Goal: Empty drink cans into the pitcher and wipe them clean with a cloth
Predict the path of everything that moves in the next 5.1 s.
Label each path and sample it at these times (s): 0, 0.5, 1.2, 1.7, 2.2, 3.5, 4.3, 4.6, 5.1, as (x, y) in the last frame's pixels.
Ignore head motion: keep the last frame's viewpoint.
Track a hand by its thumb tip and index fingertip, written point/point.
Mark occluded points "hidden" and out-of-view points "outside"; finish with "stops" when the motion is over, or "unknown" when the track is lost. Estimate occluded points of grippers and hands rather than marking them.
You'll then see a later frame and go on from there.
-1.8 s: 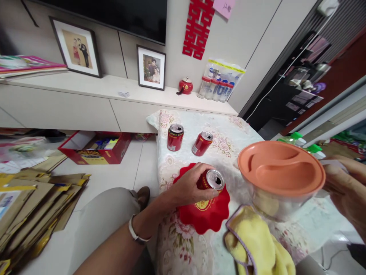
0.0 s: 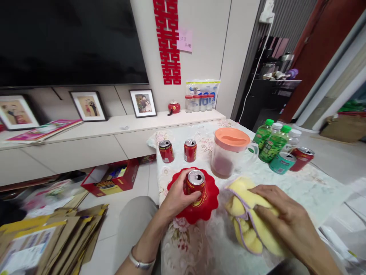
red drink can: (194, 186) (196, 192) (200, 190) (199, 187) (199, 188) (192, 185) (204, 197) (204, 196) (202, 193)
yellow cloth with purple trim: (253, 216) (214, 192) (219, 207) (218, 209) (217, 214) (221, 211) (228, 203) (231, 207) (228, 212)
left hand: (199, 192)/(196, 171) (208, 200)/(201, 177) (208, 197)/(201, 177) (206, 197)/(200, 173) (205, 195)/(200, 176) (198, 188)/(191, 170) (212, 204)/(205, 178) (213, 203)/(205, 177) (216, 199)/(200, 175)
right hand: (257, 202)/(249, 193) (214, 192)/(212, 176) (219, 189)/(215, 193) (219, 191)/(213, 179) (219, 193)/(213, 191) (224, 192)/(216, 180) (231, 194)/(220, 183) (232, 189)/(226, 177) (225, 194)/(218, 182)

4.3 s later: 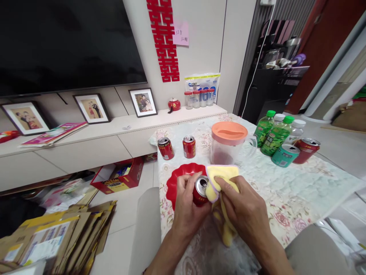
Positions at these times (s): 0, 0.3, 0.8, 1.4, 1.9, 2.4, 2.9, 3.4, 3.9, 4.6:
red drink can: (201, 191) (200, 191) (198, 188) (196, 185) (191, 183) (188, 182) (191, 187) (191, 185) (194, 188) (200, 193)
yellow cloth with purple trim: (224, 197) (226, 201) (224, 205) (221, 204) (228, 207) (233, 194) (228, 190) (216, 193) (219, 202) (223, 207)
left hand: (209, 198)/(202, 173) (210, 197)/(201, 172) (211, 192)/(196, 170) (210, 191)/(193, 166) (200, 187)/(182, 165) (199, 186)/(179, 165) (207, 193)/(183, 169) (201, 187)/(186, 168) unknown
right hand: (227, 187)/(216, 178) (229, 183)/(223, 171) (221, 188)/(214, 176) (220, 198)/(215, 175) (230, 192)/(222, 178) (253, 188)/(241, 182) (248, 189)/(241, 182) (212, 204)/(207, 184) (217, 187)/(210, 185) (222, 192)/(213, 179)

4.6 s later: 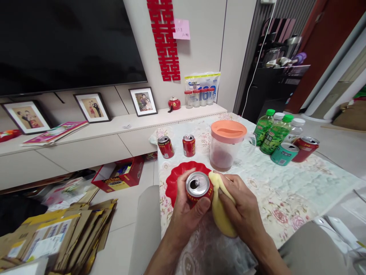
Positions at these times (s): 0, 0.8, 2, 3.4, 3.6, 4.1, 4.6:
red drink can: (199, 190) (196, 188) (193, 187) (190, 184) (195, 184) (199, 189) (201, 190)
yellow cloth with purple trim: (222, 204) (220, 212) (222, 211) (219, 210) (221, 209) (225, 210) (224, 207)
left hand: (207, 194)/(195, 173) (206, 192)/(191, 172) (193, 191)/(187, 166) (190, 187)/(181, 166) (203, 192)/(188, 168) (219, 206)/(199, 175) (216, 206)/(197, 173)
right hand: (221, 189)/(212, 176) (221, 198)/(212, 179) (224, 199)/(212, 183) (220, 193)/(208, 180) (222, 190)/(213, 176) (227, 200)/(215, 185) (225, 191)/(216, 176)

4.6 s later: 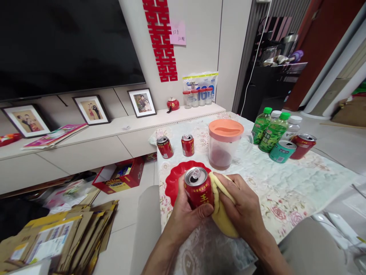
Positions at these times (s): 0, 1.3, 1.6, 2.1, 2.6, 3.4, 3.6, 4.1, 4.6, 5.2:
red drink can: (199, 188) (198, 186) (195, 186) (190, 184) (199, 186) (189, 184) (191, 183) (200, 188) (191, 184) (201, 190)
yellow cloth with purple trim: (221, 205) (224, 210) (221, 205) (222, 207) (224, 206) (222, 208) (224, 207) (226, 208) (223, 210) (228, 208)
left hand: (213, 204)/(195, 172) (212, 199)/(193, 169) (213, 197)/(192, 170) (201, 194)/(179, 167) (210, 200)/(193, 170) (205, 195)/(188, 171) (205, 195)/(189, 172) (219, 204)/(199, 174) (204, 196)/(186, 170) (222, 207)/(202, 179)
right hand: (223, 189)/(213, 175) (226, 194)/(216, 178) (222, 205)/(207, 192) (222, 195)/(208, 185) (227, 190)/(216, 176) (221, 194)/(209, 188) (223, 192)/(210, 184) (227, 196)/(216, 183) (222, 195)/(208, 188) (231, 197)/(218, 185)

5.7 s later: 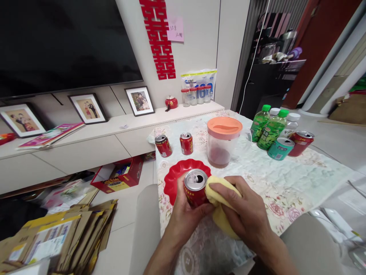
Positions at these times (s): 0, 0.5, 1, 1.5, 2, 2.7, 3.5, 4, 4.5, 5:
red drink can: (196, 188) (188, 183) (199, 186) (188, 182) (198, 188) (195, 192) (193, 197) (192, 195) (191, 193) (183, 191)
yellow cloth with purple trim: (222, 203) (221, 205) (224, 206) (223, 209) (225, 207) (218, 215) (216, 212) (213, 214) (213, 219) (213, 223)
left hand: (216, 201)/(194, 174) (198, 190)/(179, 167) (214, 199)/(196, 174) (198, 191)/(183, 168) (209, 199)/(196, 172) (192, 191)/(194, 173) (193, 201)/(187, 176) (199, 201)/(186, 174) (203, 204)/(185, 173) (189, 201)/(175, 172)
right hand: (223, 197)/(210, 188) (222, 190)/(209, 181) (227, 196)/(214, 183) (222, 196)/(210, 194) (227, 192)/(216, 182) (221, 197)/(210, 183) (216, 196)/(209, 186) (215, 207)/(202, 198) (214, 208)/(200, 198) (211, 208)/(200, 201)

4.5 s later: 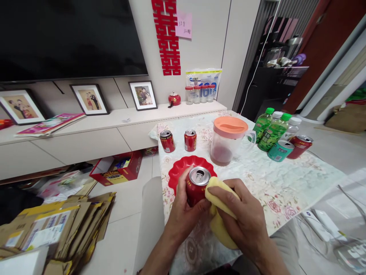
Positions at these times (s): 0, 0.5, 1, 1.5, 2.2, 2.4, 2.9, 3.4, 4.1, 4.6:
red drink can: (198, 186) (191, 184) (199, 188) (195, 184) (199, 194) (198, 192) (190, 187) (199, 193) (195, 181) (194, 177)
yellow cloth with purple trim: (221, 209) (219, 213) (224, 211) (217, 216) (225, 216) (223, 216) (222, 220) (224, 218) (219, 213) (218, 209)
left hand: (211, 196)/(191, 167) (199, 192)/(182, 166) (210, 199)/(194, 172) (199, 192)/(188, 170) (215, 210)/(201, 179) (214, 207)/(199, 178) (201, 200)/(192, 175) (215, 212)/(201, 181) (206, 193)/(191, 167) (205, 188)/(192, 165)
right hand: (221, 199)/(209, 190) (217, 200)/(207, 193) (225, 196)/(217, 188) (217, 205)/(207, 197) (229, 205)/(221, 194) (225, 208)/(216, 197) (223, 207)/(212, 196) (227, 207)/(217, 195) (223, 196)/(214, 185) (217, 195)/(208, 186)

